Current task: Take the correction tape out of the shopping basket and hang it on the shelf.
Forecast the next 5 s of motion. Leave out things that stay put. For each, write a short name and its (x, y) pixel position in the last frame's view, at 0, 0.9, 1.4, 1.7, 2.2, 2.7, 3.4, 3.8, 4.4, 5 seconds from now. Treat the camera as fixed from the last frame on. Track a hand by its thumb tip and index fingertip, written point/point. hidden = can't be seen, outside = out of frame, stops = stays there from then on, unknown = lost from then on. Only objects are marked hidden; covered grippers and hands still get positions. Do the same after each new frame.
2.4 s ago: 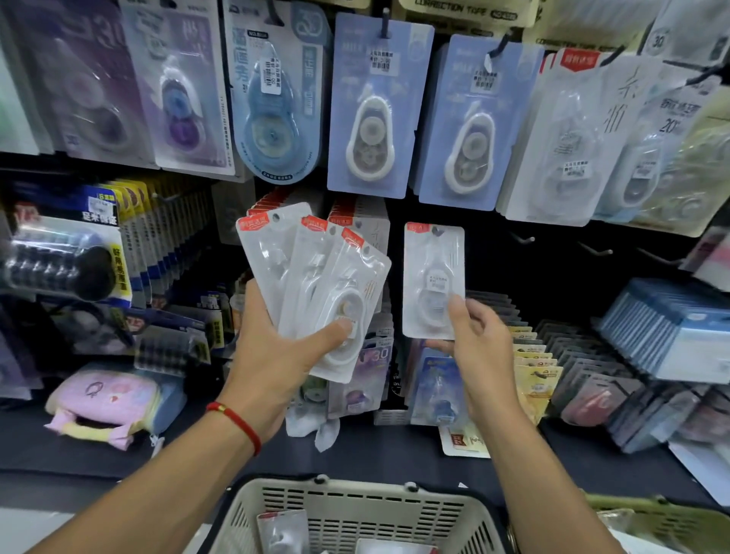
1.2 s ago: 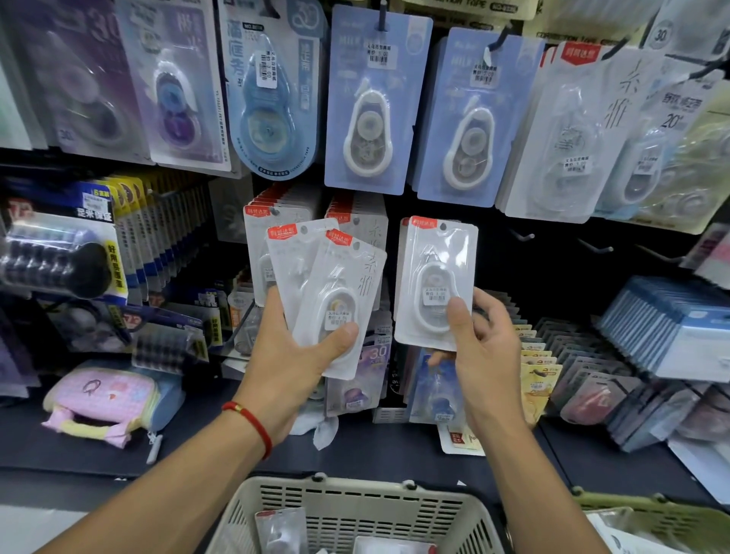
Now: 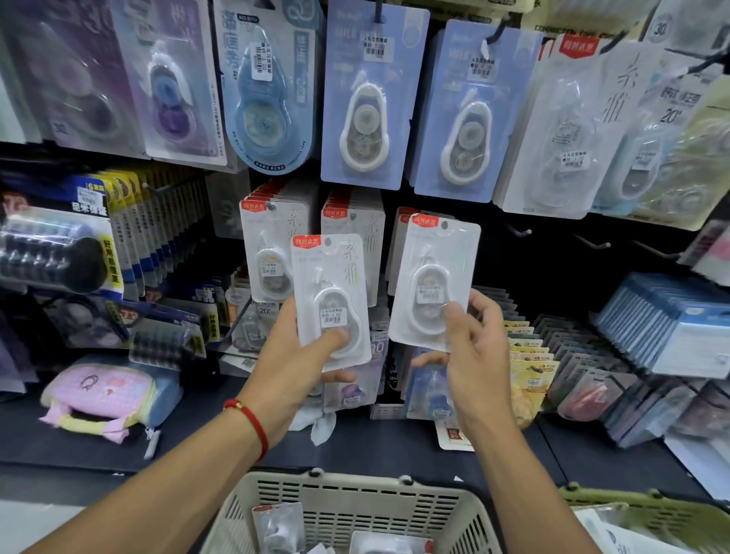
white correction tape pack: (433, 281) (437, 244) (437, 244) hidden hidden hidden hidden hidden hidden hidden
white correction tape pack: (332, 300) (397, 300) (429, 282) (420, 268) (407, 234) (399, 297) stops
white correction tape pack: hidden hidden hidden hidden hidden hidden hidden hidden outside (268, 542)
white correction tape pack: hidden hidden hidden hidden hidden hidden hidden outside (260, 538) (265, 494)
left hand: (346, 330)/(334, 289) (376, 349)/(367, 304) (382, 360)/(384, 297) (359, 333)/(368, 269) (351, 335)/(365, 275) (275, 467)/(302, 447) outside outside/(286, 541) outside/(250, 529) outside/(244, 528)
right hand: (453, 302)/(458, 289) (407, 325)/(404, 314) (451, 292)/(448, 282) (417, 315)/(421, 281) (408, 284)/(402, 236) (394, 393)/(383, 385) outside outside outside (299, 534)/(326, 508)

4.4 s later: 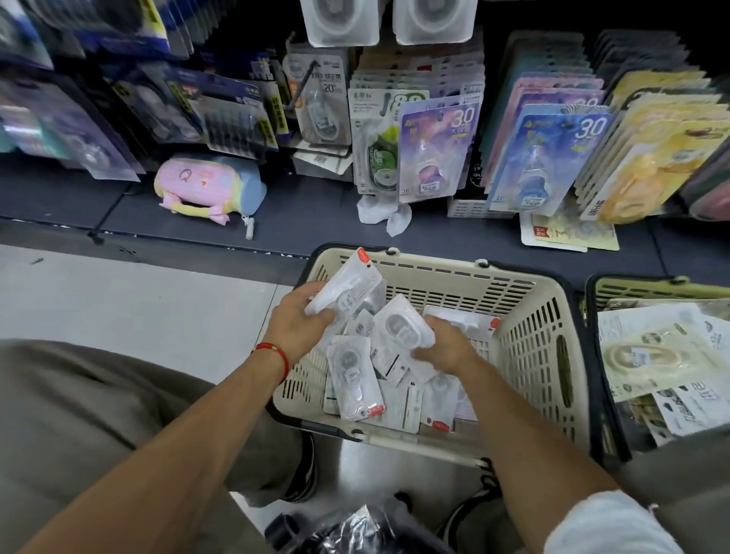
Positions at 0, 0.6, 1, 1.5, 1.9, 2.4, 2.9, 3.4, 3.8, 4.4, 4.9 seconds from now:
white correction tape pack: (362, 295) (362, 295) (362, 295) (362, 295) (362, 295) (362, 295) (354, 296) (397, 267) (434, 235) outside outside
white correction tape pack: (355, 376) (355, 376) (353, 373) (378, 316) (337, 304) (290, 271) (292, 274) (307, 257) (362, 207) hidden hidden
white correction tape pack: (405, 335) (347, 294) (306, 278) (347, 281) (316, 276) (252, 263) (250, 267) (268, 245) (350, 205) (334, 35) outside
white correction tape pack: (346, 291) (346, 259) (290, 250) hidden hidden hidden hidden hidden hidden hidden hidden
left hand: (333, 311)/(337, 284) (347, 303)/(331, 283) (298, 280)/(284, 272) (353, 311)/(345, 288) (345, 318)/(318, 286) (283, 286)/(254, 272) (280, 295)/(253, 278) (307, 277)/(277, 259) (406, 256)/(371, 229) (500, 24)/(440, 12) (424, 2)/outside
right hand: (413, 359)/(415, 329) (379, 292)/(402, 277) (375, 401)/(381, 388) (396, 274)/(396, 270) (356, 260)/(358, 259) (378, 303)/(382, 280) (363, 303)/(371, 291) (419, 243)/(414, 242) (464, 187)/(454, 206) (533, 41)/(538, 33) outside

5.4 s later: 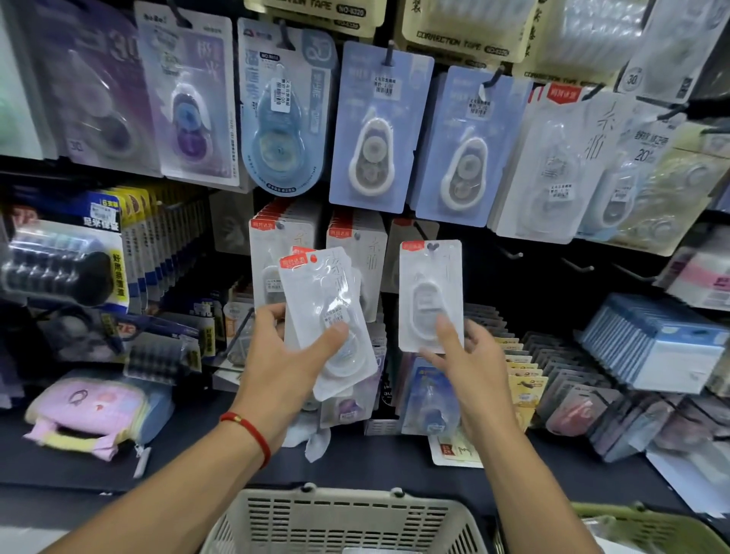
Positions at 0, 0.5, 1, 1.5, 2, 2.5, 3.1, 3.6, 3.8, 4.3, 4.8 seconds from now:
white correction tape pack: (430, 296) (416, 294) (416, 294) hidden hidden hidden hidden hidden hidden hidden hidden
white correction tape pack: (331, 323) (370, 328) (435, 301) (418, 278) (418, 278) hidden hidden hidden hidden hidden hidden
white correction tape pack: (314, 314) (325, 322) (347, 334) (375, 345) (438, 308) (425, 293) (425, 293) hidden hidden hidden hidden
white correction tape pack: hidden hidden (308, 305) (329, 313) (336, 319) (356, 316) (432, 296) (418, 292) (418, 292) (416, 264) (409, 257)
left hand: (351, 327)/(304, 308) (371, 349)/(329, 315) (352, 345)/(315, 312) (377, 358)/(335, 322) (346, 345)/(323, 314) (351, 355)/(336, 321) (368, 378)/(372, 333) (347, 341)/(364, 301) (356, 340)/(368, 288) (342, 348)/(363, 290) (339, 358)/(361, 307)
right hand: (439, 314)/(443, 310) (381, 352)/(387, 342) (444, 321)/(453, 323) (373, 360)/(373, 355) (444, 322)/(448, 302) (425, 337)/(433, 324) (449, 316)/(444, 306) (434, 334)/(452, 325) (431, 333)/(449, 297) (406, 316)/(404, 278) (409, 311)/(400, 277)

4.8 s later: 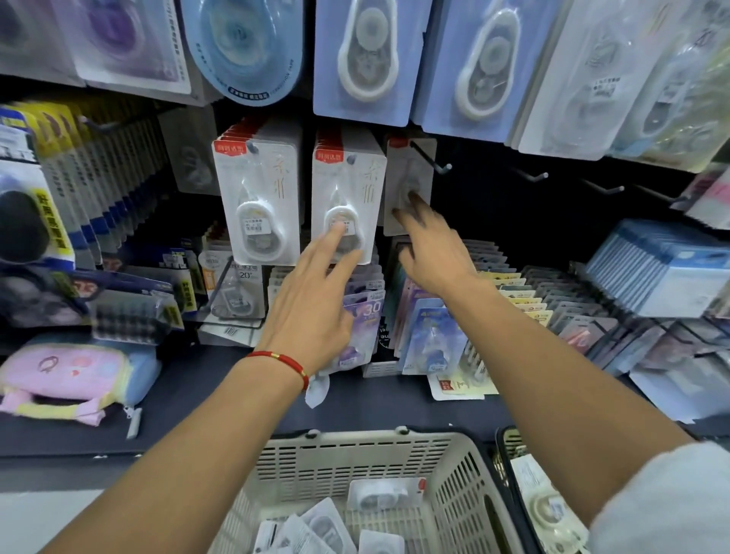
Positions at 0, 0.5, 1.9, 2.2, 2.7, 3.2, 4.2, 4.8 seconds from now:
white correction tape pack: hidden outside outside outside outside outside (465, 460) (503, 232)
white correction tape pack: hidden outside outside outside (320, 539) outside (352, 403) (337, 267)
white correction tape pack: hidden outside (271, 543) (286, 540) (299, 525) (276, 543) hidden (289, 251)
left hand: (337, 305)/(359, 246) (238, 517)/(268, 468) outside/(266, 518) (290, 550)/(284, 525) outside/(308, 525) outside/(292, 549) (382, 411)/(358, 363) (356, 299)/(323, 255)
right hand: (410, 249)/(398, 211) (412, 463)/(401, 462) outside outside (351, 476)/(332, 503) outside/(380, 523) (422, 378)/(416, 375) (452, 243)/(444, 239)

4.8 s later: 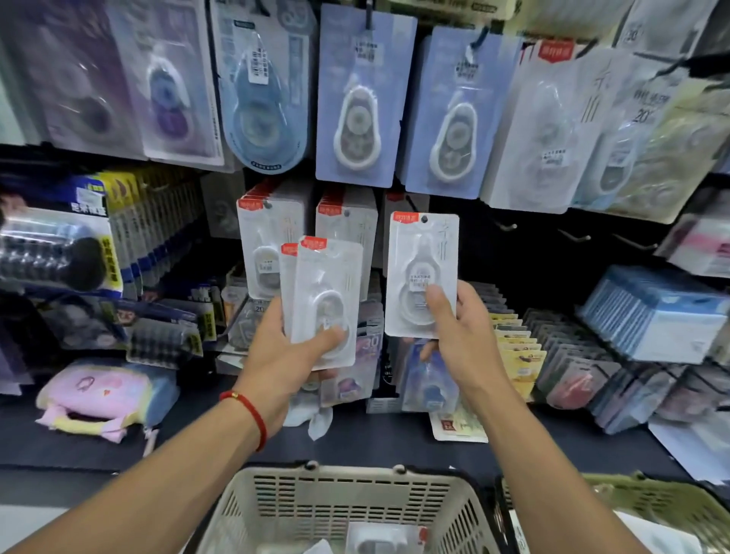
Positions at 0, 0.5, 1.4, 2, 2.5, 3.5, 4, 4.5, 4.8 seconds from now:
white correction tape pack: (422, 275) (416, 269) (391, 249) (391, 249) hidden hidden hidden hidden hidden
white correction tape pack: (326, 302) (322, 295) (368, 295) (424, 274) (418, 254) hidden hidden hidden hidden
white correction tape pack: (290, 288) (283, 283) (316, 300) (328, 301) (370, 301) (418, 253) (408, 244) (401, 270) (401, 270)
left hand: (345, 330)/(320, 292) (342, 326)/(317, 285) (352, 322)/(337, 297) (331, 328)/(331, 295) (362, 340)/(351, 301) (342, 330)/(358, 281) (352, 331)/(359, 273) (299, 404)/(322, 381) outside/(233, 508)
right hand: (431, 284)/(426, 280) (446, 273)/(448, 282) (384, 307)/(385, 304) (448, 275)/(444, 284) (378, 320)/(383, 313) (433, 303)/(456, 283) (397, 296)/(396, 256) (392, 316)/(385, 301) (331, 479)/(323, 482)

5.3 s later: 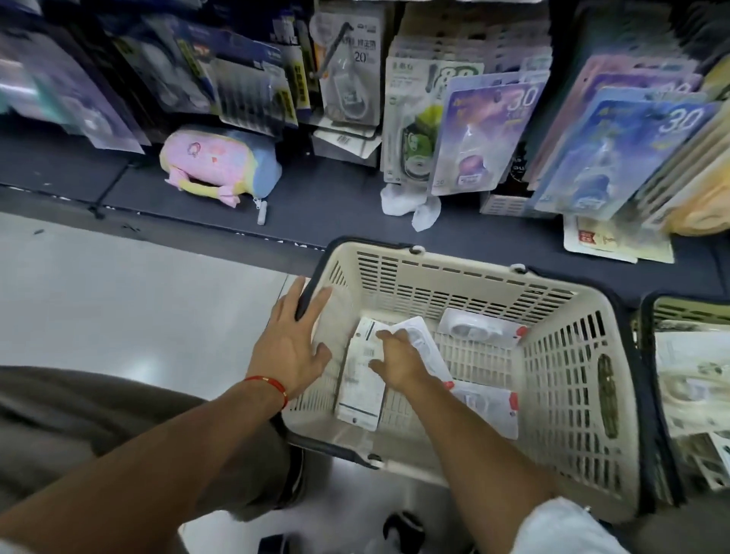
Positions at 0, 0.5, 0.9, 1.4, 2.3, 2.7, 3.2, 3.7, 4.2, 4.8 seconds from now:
white correction tape pack: (363, 383) (393, 309) (351, 317) (367, 309) (366, 337) (364, 342) (367, 338) (368, 338) (305, 286) (342, 334)
white correction tape pack: (423, 348) (423, 348) (423, 348) (437, 351) (383, 363) (380, 369) (377, 366) (381, 343) (315, 297) (354, 337)
white correction tape pack: (485, 409) (485, 409) (485, 409) (485, 409) (475, 412) (473, 432) (473, 425) (405, 367) (356, 310) (391, 346)
white correction tape pack: (373, 329) (373, 329) (373, 329) (373, 329) (373, 329) (373, 329) (373, 329) (384, 339) (391, 346) (438, 341)
left hand: (327, 341)/(322, 285) (349, 307)/(346, 308) (354, 327)/(341, 294) (363, 315)/(362, 290) (389, 362)/(376, 338) (386, 368)/(374, 343) (385, 368)/(372, 339) (408, 358)/(404, 337) (350, 305)/(330, 291) (396, 342)/(375, 323)
right hand: (371, 361)/(378, 336) (412, 303)/(408, 302) (436, 349)/(443, 347) (462, 351)/(458, 338) (472, 421)/(481, 382) (480, 449)/(479, 400) (476, 426)/(464, 397) (401, 334)/(413, 303) (420, 379)/(401, 343) (461, 381)/(452, 343)

